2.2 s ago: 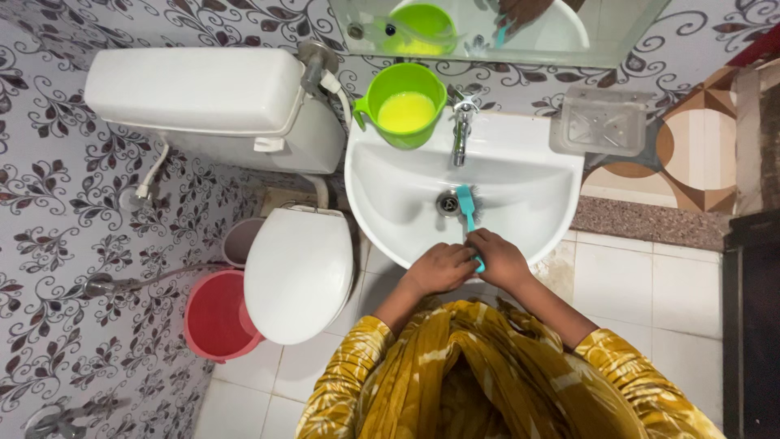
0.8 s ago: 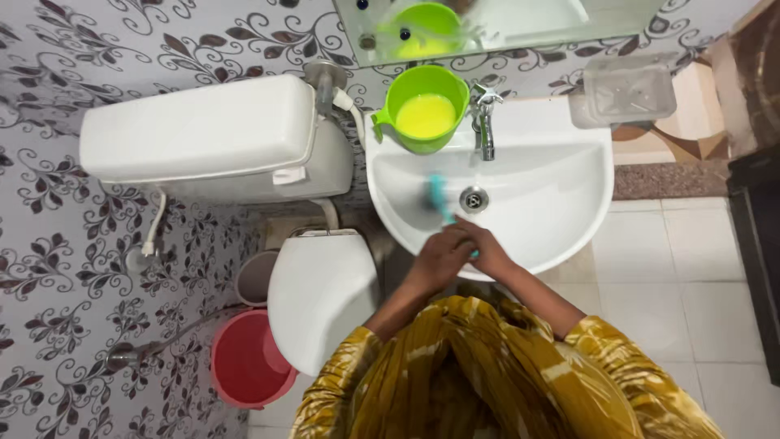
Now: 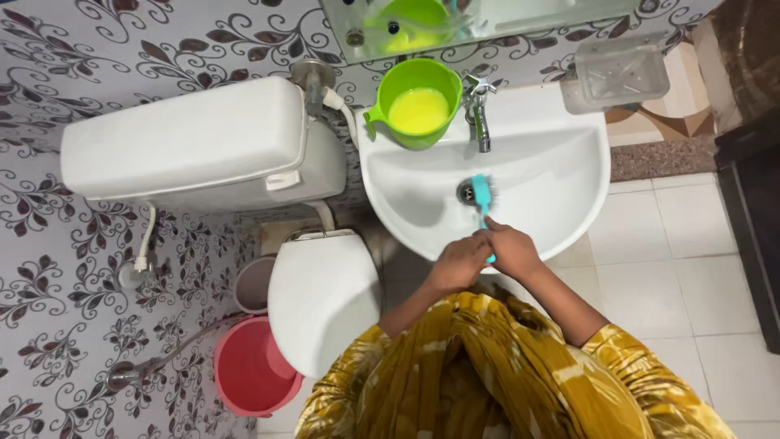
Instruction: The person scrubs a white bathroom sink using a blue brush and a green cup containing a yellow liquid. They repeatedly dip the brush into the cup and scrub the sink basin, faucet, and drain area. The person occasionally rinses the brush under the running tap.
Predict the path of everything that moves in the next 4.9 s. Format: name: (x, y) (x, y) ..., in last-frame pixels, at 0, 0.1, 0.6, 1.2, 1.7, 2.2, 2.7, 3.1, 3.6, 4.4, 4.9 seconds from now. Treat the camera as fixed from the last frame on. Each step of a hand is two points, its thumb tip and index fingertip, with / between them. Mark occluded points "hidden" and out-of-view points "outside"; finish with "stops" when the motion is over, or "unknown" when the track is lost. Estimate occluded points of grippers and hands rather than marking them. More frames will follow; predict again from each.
turquoise scrub brush: (485, 216) (472, 223) (474, 233) (469, 224) (456, 228) (452, 221) (440, 211) (430, 209) (427, 211) (421, 209) (429, 229)
left hand: (486, 264)/(489, 252) (485, 269)/(487, 256) (471, 340)/(449, 340) (474, 342)/(485, 340) (473, 275)/(471, 256) (477, 254)/(483, 233) (457, 243)/(459, 233) (452, 243)/(455, 231) (450, 244)/(455, 228) (442, 244)/(448, 224) (449, 255)/(453, 236)
right hand: (484, 258)/(475, 234) (477, 267)/(471, 237) (481, 258)/(474, 247) (475, 247)/(470, 233) (455, 268)/(465, 228) (466, 247)/(465, 222) (466, 248)/(460, 230) (462, 247)/(463, 229) (456, 247)/(461, 233) (450, 249)/(453, 237) (459, 263)/(460, 249)

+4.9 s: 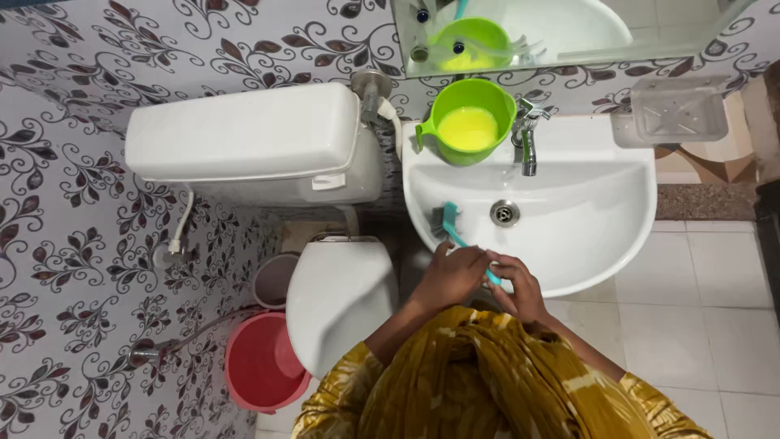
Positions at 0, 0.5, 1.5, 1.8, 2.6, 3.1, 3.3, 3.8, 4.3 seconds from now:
turquoise scrub brush: (463, 244) (458, 227) (486, 254) (502, 239) (541, 250) (554, 236) (562, 259) (561, 257) (546, 260)
left hand: (480, 273)/(487, 254) (479, 259)/(485, 247) (489, 278)/(498, 257) (489, 277)/(495, 253) (550, 279)/(545, 258) (553, 273)/(556, 250) (561, 288)/(567, 268) (564, 275)/(566, 253) (538, 275)/(544, 253)
right hand: (489, 282)/(493, 268) (491, 268)/(492, 245) (491, 284)/(497, 266) (494, 276)/(497, 257) (538, 281)/(534, 261) (553, 267)/(544, 245) (560, 279)/(550, 264) (557, 284)/(550, 271) (540, 286)/(534, 274)

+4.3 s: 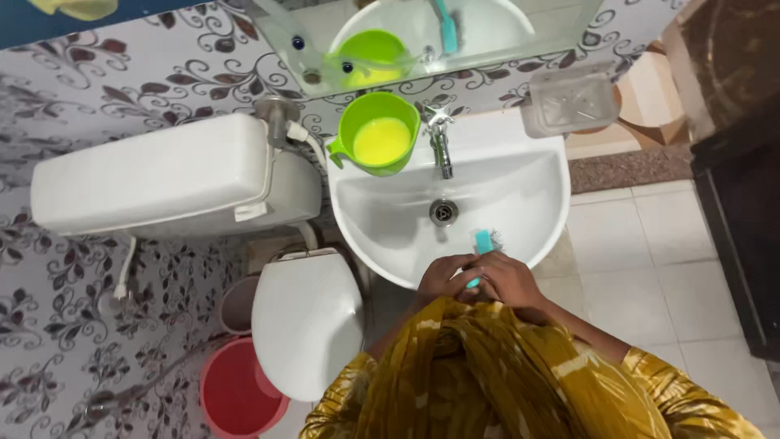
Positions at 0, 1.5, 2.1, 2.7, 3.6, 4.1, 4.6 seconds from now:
turquoise scrub brush: (483, 254) (501, 214) (464, 227) (485, 233) (496, 227) (497, 217) (484, 221)
left hand: (478, 269)/(480, 247) (469, 274)/(477, 254) (469, 275)/(474, 261) (469, 284)/(478, 269) (467, 285)/(480, 267) (466, 284)/(474, 262) (467, 281)/(472, 262)
right hand: (480, 280)/(473, 269) (483, 243)/(483, 234) (470, 259)/(466, 245) (481, 267)/(478, 250) (490, 268)/(486, 248) (485, 256)/(481, 238) (479, 255)/(471, 239)

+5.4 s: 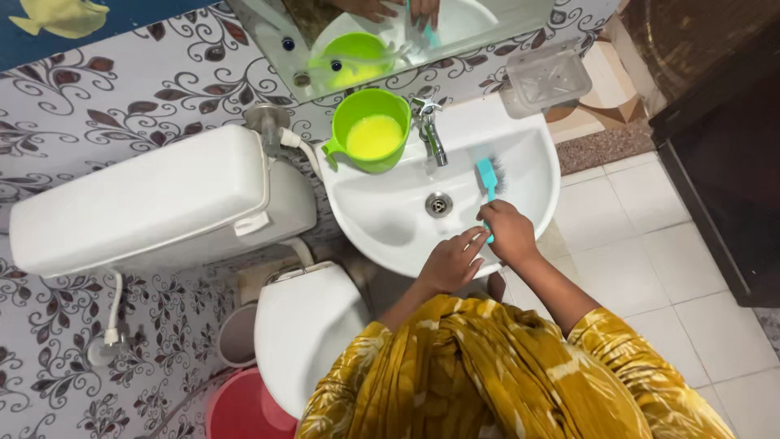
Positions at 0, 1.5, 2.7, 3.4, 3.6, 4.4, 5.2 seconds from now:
turquoise scrub brush: (491, 199) (473, 242) (466, 217) (488, 220) (475, 241) (534, 214) (482, 243)
green plastic cup with handle: (370, 129) (370, 129) (370, 129) (376, 168) (393, 210) (507, 175) (361, 210)
left hand: (481, 261)/(485, 234) (489, 278)/(495, 261) (349, 171)/(314, 154) (348, 182)/(351, 191) (364, 217)/(362, 238) (507, 177)/(476, 188) (320, 240)/(328, 255)
right hand: (491, 232)/(483, 220) (482, 262)/(475, 254) (481, 245)/(470, 236) (490, 245)/(488, 232) (483, 264)/(479, 254) (532, 235)/(528, 223) (491, 257)/(486, 246)

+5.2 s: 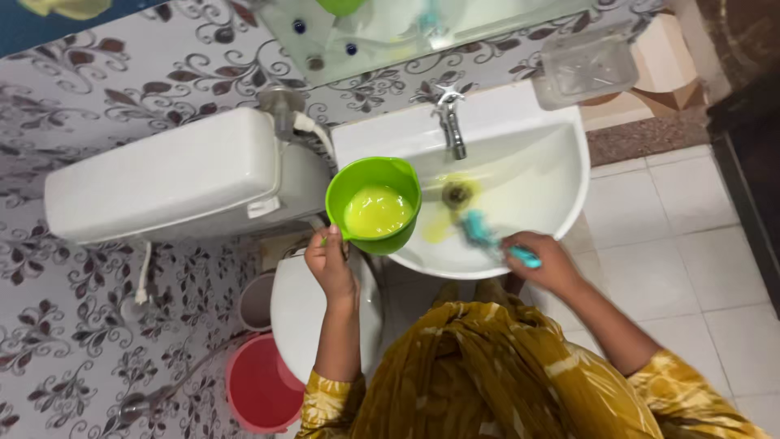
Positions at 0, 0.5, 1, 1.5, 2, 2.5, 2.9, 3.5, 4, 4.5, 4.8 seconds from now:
turquoise scrub brush: (498, 243) (453, 255) (435, 248) (423, 244) (493, 246) (487, 214) (447, 238) (475, 217) (477, 221) (473, 237) (488, 210)
green plastic cup with handle: (374, 205) (351, 191) (358, 165) (364, 181) (373, 201) (356, 217) (355, 222) (361, 220) (366, 217) stops
left hand: (332, 229)/(340, 244) (319, 217)/(329, 225) (332, 190)/(342, 204) (335, 211)/(343, 227) (345, 230)/(353, 238) (328, 245)/(339, 254) (325, 250)/(336, 260) (342, 251)/(346, 255) (351, 246)/(357, 257) stops
right hand: (507, 258)/(503, 246) (462, 273)/(454, 262) (451, 265)/(440, 254) (442, 270)/(435, 254) (497, 257)/(501, 237) (514, 245)/(506, 227) (471, 254)/(469, 242) (489, 243)/(481, 228) (496, 249)/(485, 228) (494, 264)/(483, 241) (499, 259)/(489, 226)

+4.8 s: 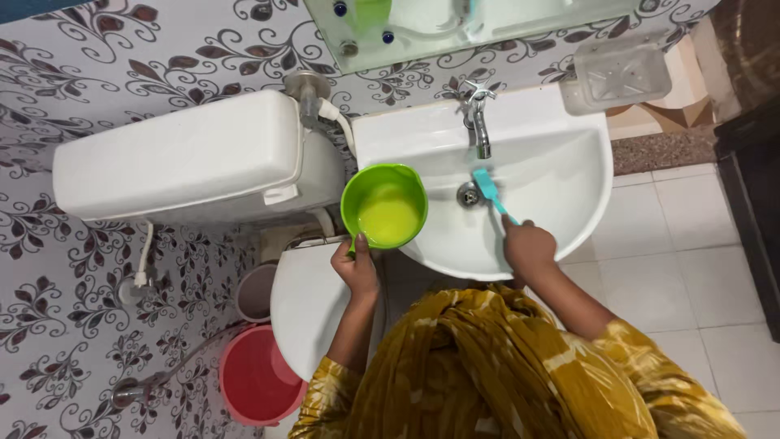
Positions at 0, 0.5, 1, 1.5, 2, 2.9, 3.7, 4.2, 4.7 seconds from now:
turquoise scrub brush: (501, 209) (489, 229) (492, 241) (535, 212) (549, 192) (476, 227) (525, 198) (515, 200) (527, 204)
right hand: (509, 259)/(501, 224) (508, 258)/(499, 236) (519, 264)/(510, 245) (547, 251)/(542, 227) (557, 228)/(549, 210) (506, 255)/(493, 239) (535, 226)/(528, 206) (532, 230)/(523, 211) (537, 234)/(530, 210)

